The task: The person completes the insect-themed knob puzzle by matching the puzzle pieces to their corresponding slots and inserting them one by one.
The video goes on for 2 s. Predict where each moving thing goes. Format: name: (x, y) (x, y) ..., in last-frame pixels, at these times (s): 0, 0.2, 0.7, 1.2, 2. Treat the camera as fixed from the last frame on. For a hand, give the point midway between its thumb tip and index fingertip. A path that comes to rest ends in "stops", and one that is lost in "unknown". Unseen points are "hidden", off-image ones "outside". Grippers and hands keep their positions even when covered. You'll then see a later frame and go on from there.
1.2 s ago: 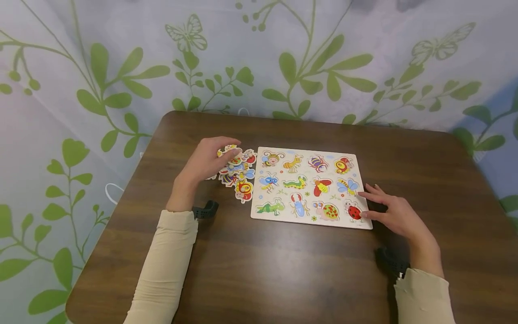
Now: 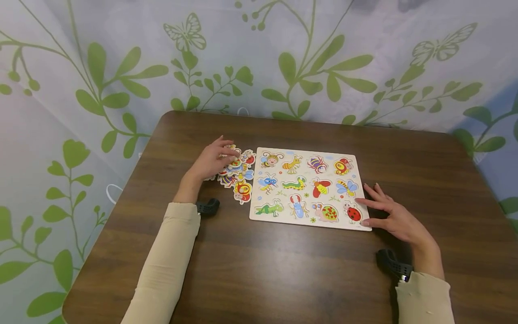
snail puzzle piece: (235, 162) (236, 165) (236, 167) (233, 162) (258, 159)
left hand: (239, 158) (240, 161) (240, 167) (240, 165) (265, 162)

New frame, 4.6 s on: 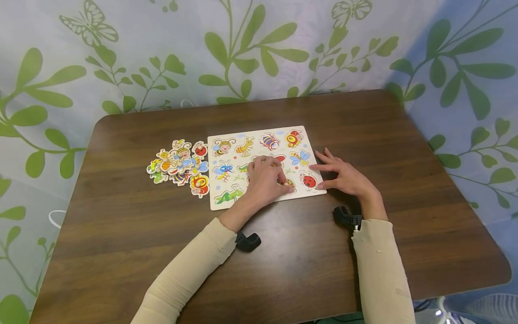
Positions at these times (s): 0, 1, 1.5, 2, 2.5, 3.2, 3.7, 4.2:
orange ant puzzle piece: (166, 164) (166, 164) (166, 164) (166, 164) (166, 164) (169, 158) (170, 156) (172, 150)
left hand: (292, 188) (268, 165) (221, 144) (186, 142) (166, 154) (170, 156) (171, 154) (172, 148)

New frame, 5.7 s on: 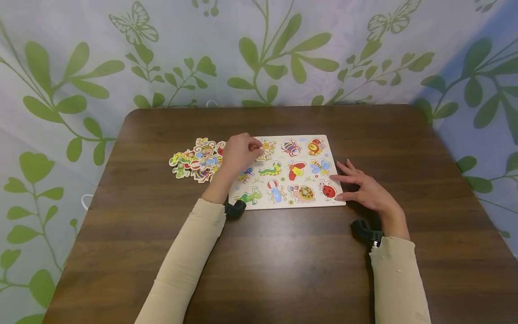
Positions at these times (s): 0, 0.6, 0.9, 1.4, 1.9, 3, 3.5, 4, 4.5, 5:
left hand: (266, 149) (269, 149) (268, 150) (269, 149) (270, 148) (268, 149) (239, 138) (222, 142) (223, 148) (225, 148)

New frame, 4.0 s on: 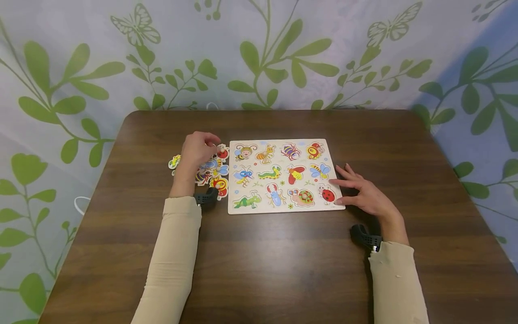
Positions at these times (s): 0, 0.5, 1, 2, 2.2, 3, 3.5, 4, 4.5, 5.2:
red ladybug puzzle piece: (223, 152) (222, 152) (223, 153) (231, 146) (241, 147) (291, 170) (312, 191) (327, 192) stops
left hand: (222, 145) (223, 151) (225, 150) (234, 145) (243, 145) (295, 169) (316, 189) (329, 190) stops

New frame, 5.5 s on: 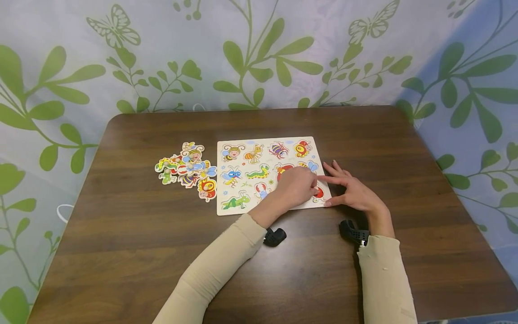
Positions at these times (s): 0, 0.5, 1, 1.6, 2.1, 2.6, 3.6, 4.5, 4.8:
bee puzzle piece: (193, 156) (193, 156) (193, 156) (193, 156) (194, 155) (195, 155) (194, 155) (212, 144) (223, 148)
left hand: (319, 191) (317, 187) (285, 161) (256, 147) (222, 145) (198, 153) (194, 155) (213, 144) (225, 146)

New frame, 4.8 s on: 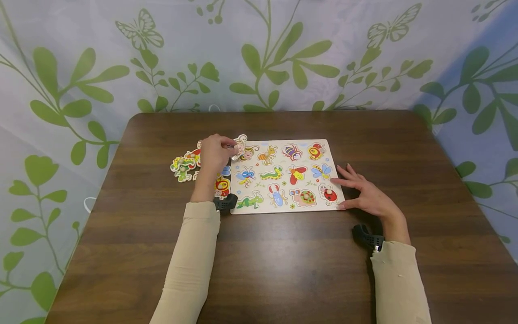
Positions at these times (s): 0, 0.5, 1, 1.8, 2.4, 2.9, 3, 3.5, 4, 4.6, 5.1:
left hand: (240, 146) (248, 150) (249, 150) (245, 148) (207, 140) (205, 144) (206, 144) (209, 146) (212, 146) stops

